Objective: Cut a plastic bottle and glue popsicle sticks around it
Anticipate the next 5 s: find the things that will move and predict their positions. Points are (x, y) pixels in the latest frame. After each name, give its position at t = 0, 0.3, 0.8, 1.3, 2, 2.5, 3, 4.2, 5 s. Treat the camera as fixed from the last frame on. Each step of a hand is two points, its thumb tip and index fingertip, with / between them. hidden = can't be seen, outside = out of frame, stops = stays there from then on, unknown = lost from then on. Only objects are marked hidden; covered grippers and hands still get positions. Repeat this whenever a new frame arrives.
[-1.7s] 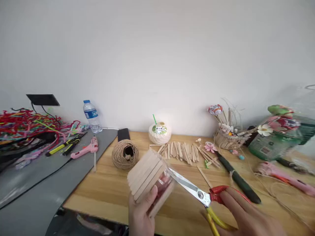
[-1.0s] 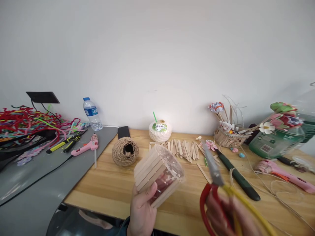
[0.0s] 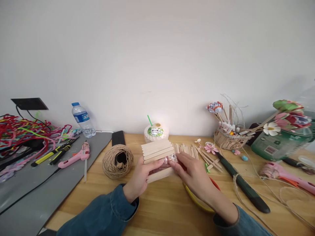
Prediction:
plastic bottle base covered in popsicle sticks: (158, 161) (161, 153) (160, 157) (159, 162) (160, 157) (160, 158) (155, 166) (162, 183) (160, 179)
left hand: (165, 159)/(165, 152) (165, 150)/(164, 144) (166, 154)/(165, 149) (159, 149)/(166, 149) (157, 146)/(166, 144) (175, 179)/(173, 148) (157, 187)/(150, 185) (153, 158)/(157, 159) (158, 159)/(163, 155)
right hand: (171, 160)/(177, 170) (179, 150)/(177, 160) (174, 156)/(178, 167) (171, 185)/(170, 152) (179, 160)/(175, 154) (180, 161)/(176, 159) (168, 175)/(164, 158) (181, 189)/(182, 192) (174, 174)/(170, 162)

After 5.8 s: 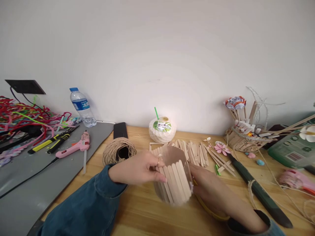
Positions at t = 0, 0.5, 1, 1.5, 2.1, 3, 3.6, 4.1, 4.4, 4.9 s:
plastic bottle base covered in popsicle sticks: (172, 175) (170, 162) (171, 161) (175, 170) (174, 168) (173, 159) (171, 162) (179, 157) (185, 162) (169, 175)
left hand: (170, 182)/(156, 185) (163, 143)/(162, 148) (161, 143)/(167, 147) (180, 166)/(179, 154) (183, 174)/(181, 157) (179, 171)/(179, 155) (183, 179)/(190, 163) (184, 176)/(189, 163) (177, 182)/(190, 189) (147, 172)/(168, 175)
right hand: (185, 180)/(177, 175) (191, 163)/(188, 147) (185, 177)/(194, 180) (194, 170)/(197, 183) (186, 171)/(197, 181) (191, 166)/(193, 175) (193, 170)/(193, 178) (206, 166)/(203, 161) (210, 161)/(199, 143) (187, 184)/(180, 157)

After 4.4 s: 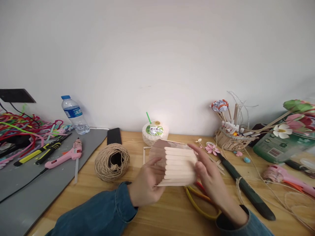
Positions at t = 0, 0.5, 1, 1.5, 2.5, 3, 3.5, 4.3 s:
plastic bottle base covered in popsicle sticks: (174, 164) (158, 177) (159, 176) (159, 178) (158, 173) (153, 180) (156, 183) (153, 182)
pink hot glue gun: (281, 176) (281, 176) (281, 176) (281, 176) (281, 176) (281, 176) (306, 179) outside
left hand: (167, 183)/(179, 190) (138, 175)/(158, 177) (150, 151)/(158, 147) (155, 152)/(162, 151) (149, 151)/(155, 153) (150, 156)/(155, 160) (155, 158)/(158, 162) (153, 159)/(155, 159)
right hand: (195, 161)/(188, 145) (176, 184)/(172, 159) (182, 162)/(175, 162) (172, 174)/(175, 182) (166, 186)/(163, 173) (192, 165)/(185, 160) unknown

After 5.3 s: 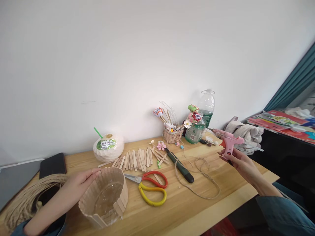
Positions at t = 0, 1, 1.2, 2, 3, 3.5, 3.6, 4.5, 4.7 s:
plastic bottle base covered in popsicle sticks: (104, 197) (153, 161) (164, 155) (174, 156) (174, 155) (165, 154) stops
pink hot glue gun: (229, 140) (221, 148) (220, 159) (213, 166) (214, 163) (224, 150) (224, 148) (222, 143) (220, 144)
left hand: (101, 173)/(107, 172) (140, 147)/(142, 149) (152, 145)/(154, 148) (162, 148)/(161, 150) (162, 149)/(161, 150) (157, 148)/(154, 150) stops
right hand: (224, 152)/(222, 149) (204, 152)/(195, 143) (208, 156)/(206, 160) (205, 159)/(201, 162) (205, 155)/(214, 163) (215, 153)/(222, 158) (217, 154)/(228, 158) (226, 150)/(222, 147) (225, 149)/(221, 147)

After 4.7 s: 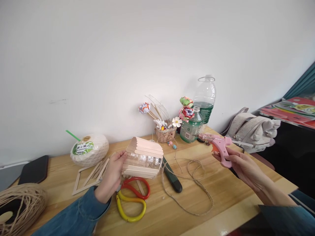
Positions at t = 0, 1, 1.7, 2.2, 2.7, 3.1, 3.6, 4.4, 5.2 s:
plastic bottle base covered in popsicle sticks: (143, 158) (138, 161) (118, 174) (102, 186) (110, 183) (143, 160) (151, 171) (152, 161) (149, 167)
pink hot glue gun: (219, 144) (221, 156) stops
left hand: (134, 152)/(132, 154) (126, 154)/(125, 154) unknown
right hand: (222, 153)/(218, 150) (220, 156)/(222, 162) unknown

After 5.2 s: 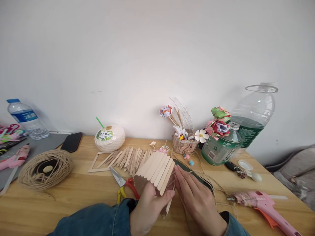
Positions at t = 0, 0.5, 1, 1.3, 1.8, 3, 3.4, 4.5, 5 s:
plastic bottle base covered in popsicle sticks: (155, 178) (156, 175) (158, 175) (162, 173) (156, 176) (157, 177) (158, 172) hidden hidden
left hand: (174, 189)/(172, 169) (177, 192)/(177, 175) (175, 192)/(177, 174) (176, 189)/(175, 168) (174, 193)/(174, 170) (173, 198)/(178, 186) (174, 189)/(182, 174) unknown
right hand: (182, 186)/(173, 170) (180, 174)/(176, 172) (179, 175)/(181, 180) (185, 178)/(182, 179) (180, 182)/(178, 163) (178, 179)/(178, 187) (179, 174)/(182, 190) (173, 179)/(179, 199) (171, 183)/(177, 200)

